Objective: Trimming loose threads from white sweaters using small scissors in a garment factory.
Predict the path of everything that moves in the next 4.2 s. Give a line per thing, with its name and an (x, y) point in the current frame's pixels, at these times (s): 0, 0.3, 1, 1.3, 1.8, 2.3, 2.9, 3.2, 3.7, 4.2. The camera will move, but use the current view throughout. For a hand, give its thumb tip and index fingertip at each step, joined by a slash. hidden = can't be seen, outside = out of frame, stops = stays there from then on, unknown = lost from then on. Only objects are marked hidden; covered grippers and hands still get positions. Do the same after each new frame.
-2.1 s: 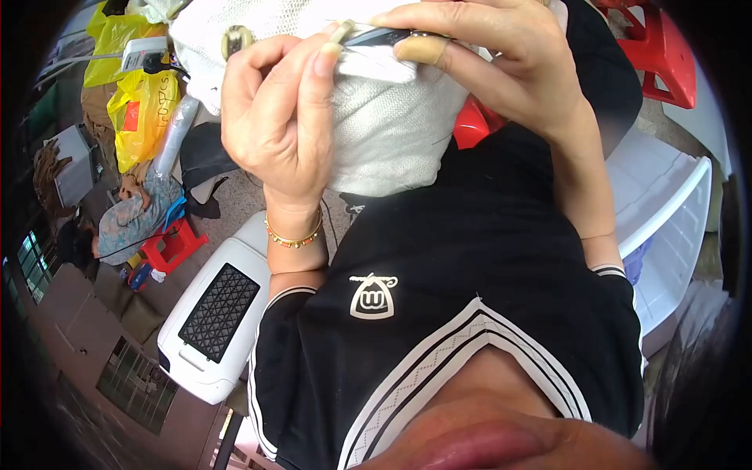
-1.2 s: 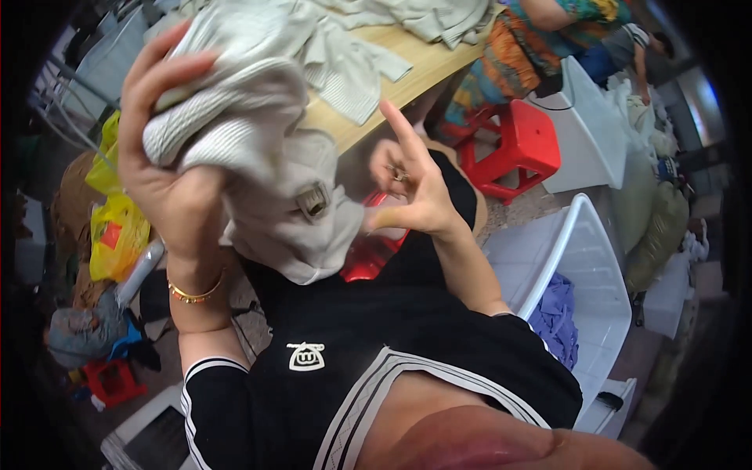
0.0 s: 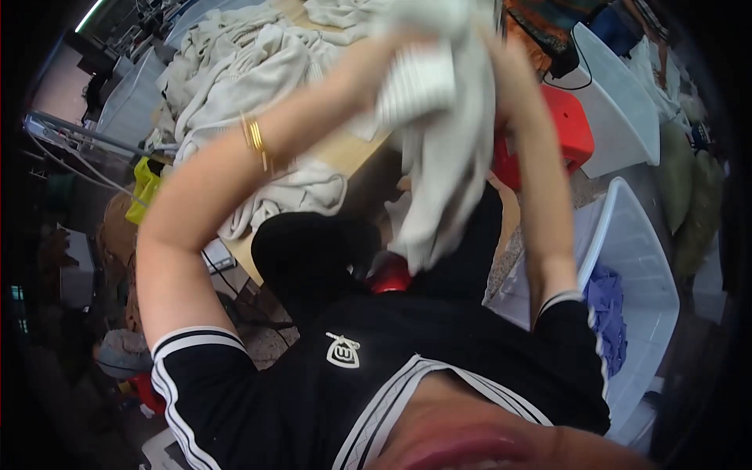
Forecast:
small metal thread snips: hidden hidden (467, 146) (428, 159) (410, 183) (434, 171) (368, 204) (373, 213) (322, 166) (319, 181)
white buttoned knit sweater: hidden hidden (205, 92) (318, 180) (326, 201) (239, 189) (299, 241) (279, 235) (271, 222) (304, 245)
right hand: (470, 36)/(459, 40) outside (454, 137)/(430, 144) (407, 157)/(392, 166) (399, 182)/(393, 173) (420, 167)/(406, 163) (350, 213)/(342, 184) (348, 220)/(336, 188) (306, 187)/(302, 178) (294, 212)/(287, 204)

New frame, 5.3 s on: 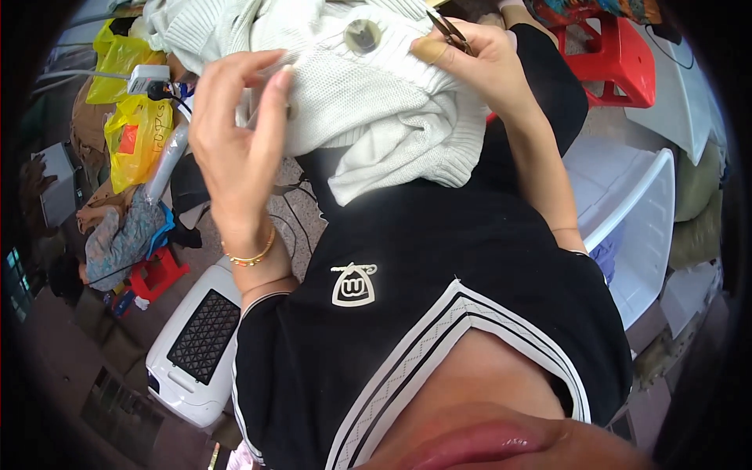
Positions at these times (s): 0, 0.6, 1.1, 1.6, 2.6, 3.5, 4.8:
small metal thread snips: (452, 33) (472, 41) (403, 29) (418, 18) (369, 7) (450, 39) (374, 55)
white buttoned knit sweater: (370, 94) (381, 94) (379, 94) (382, 94) (369, 83) (352, 100) (368, 95)
left hand: (284, 74)/(275, 57) (361, 70)/(333, 46) (339, 40)/(330, 36) (337, 16)/(341, 8) (336, 0)/(330, 2) (245, 86)/(250, 61) (308, 51)/(307, 42)
right hand: (415, 47)/(420, 57) (412, 59)/(406, 1) (389, 39)/(369, 22) (377, 24)/(377, 24) (389, 16)/outside (421, 63)/(423, 39) (391, 71)/(375, 25)

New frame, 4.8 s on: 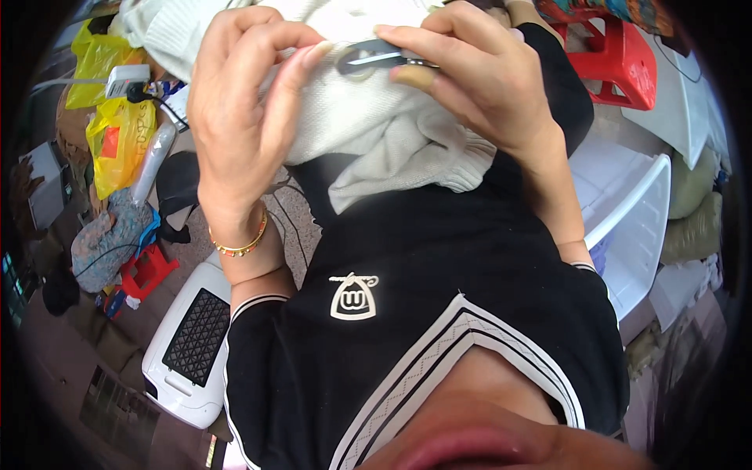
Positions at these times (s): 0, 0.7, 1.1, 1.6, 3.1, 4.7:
small metal thread snips: (385, 59) (416, 85) (442, 36) (438, 21) (407, 39) (495, 44)
white buttoned knit sweater: (376, 106) (369, 121) (388, 107) (398, 107) (396, 109) (379, 109)
left hand: (307, 50)/(306, 39) (317, 80)/(318, 44) (355, 55)/(342, 37) (366, 39)/(357, 34) (353, 46)/(344, 35) (289, 105)/(266, 89)
right hand: (404, 78)/(389, 23) (398, 89)/(376, 34) (393, 43)/(386, 21) (394, 34)/(387, 9) (418, 55)/(420, 20) (462, 45)/(460, 2)

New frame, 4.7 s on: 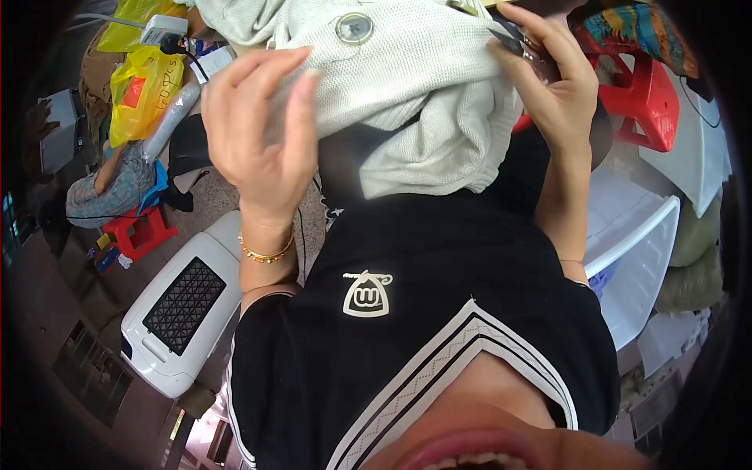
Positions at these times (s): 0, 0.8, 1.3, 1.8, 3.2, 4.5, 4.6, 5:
small metal thread snips: (523, 47) (383, 41) (395, 59) (438, 35) (412, 14) stops
white buttoned knit sweater: (405, 88) (391, 93) (376, 99) (386, 90) (389, 83) (403, 85) stops
left hand: (319, 70)/(300, 50) (345, 62)/(341, 49) (333, 35)/(349, 12) (348, 22)/(346, 10) (355, 5)/outside (352, 4)/outside stops
right hand: (491, 44)/(494, 4) (416, 47)/(385, 12) (397, 58)/(371, 11) (413, 36)/(390, 1) (422, 32)/outside (416, 21)/(405, 8) (421, 23)/(409, 10) (428, 27)/(410, 16)

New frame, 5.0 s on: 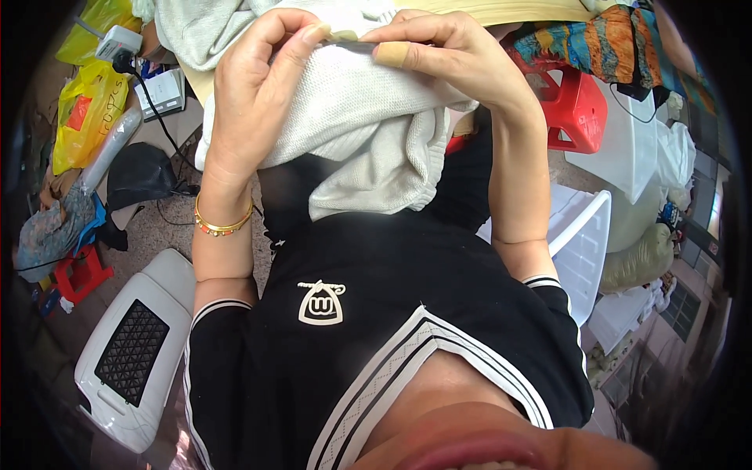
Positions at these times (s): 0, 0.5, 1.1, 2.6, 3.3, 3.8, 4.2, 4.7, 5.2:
small metal thread snips: (367, 45) (362, 44) (361, 50) (357, 70) (509, 67) (427, 77) (381, 100) (386, 96) (406, 89)
white buttoned knit sweater: (358, 115) (361, 112) (359, 120) (329, 59) (371, 117) (355, 109) (352, 80) stops
right hand: (382, 60)/(365, 48) (375, 47)/(360, 45) (374, 50)/(358, 48) (348, 98)/(354, 59) (475, 64)/(480, 55) (418, 89)/(410, 39) (378, 102)/(363, 66) (377, 91)/(363, 62) (375, 93)/(368, 71)

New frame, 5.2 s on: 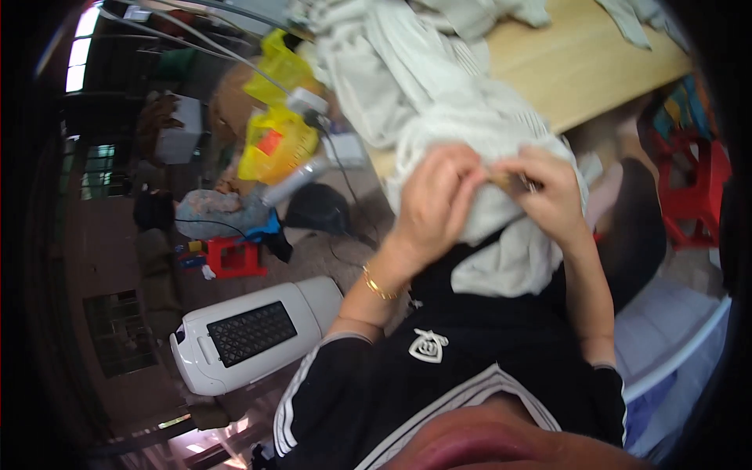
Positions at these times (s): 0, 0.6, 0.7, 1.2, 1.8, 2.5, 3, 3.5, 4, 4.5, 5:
small metal thread snips: (526, 182) (499, 165) (506, 168) (498, 170) (494, 167) (591, 175) (496, 188) (490, 172) (488, 159) stops
white buttoned knit sweater: (482, 170) (494, 214) (498, 216) (494, 214) (484, 216) (471, 204) (465, 210) (477, 211) (479, 214) stops
left hand: (476, 174)/(471, 166) (456, 143)/(457, 137) (459, 144)/(460, 138) (460, 145)/(461, 137) (420, 142)/(422, 130) (389, 197)/(388, 180) (436, 177)/(431, 162) (450, 172)/(443, 160) (443, 159)/(441, 154) (450, 161)/(444, 159) (452, 164)/(445, 159)
right hand: (503, 185)/(494, 166) (506, 178)/(503, 138) (509, 180)/(510, 143) (500, 180)/(502, 149) (504, 178)/(501, 149) (570, 172)/(563, 155) (499, 192)/(480, 152) (494, 170)/(476, 152) (494, 166)/(478, 147) stops

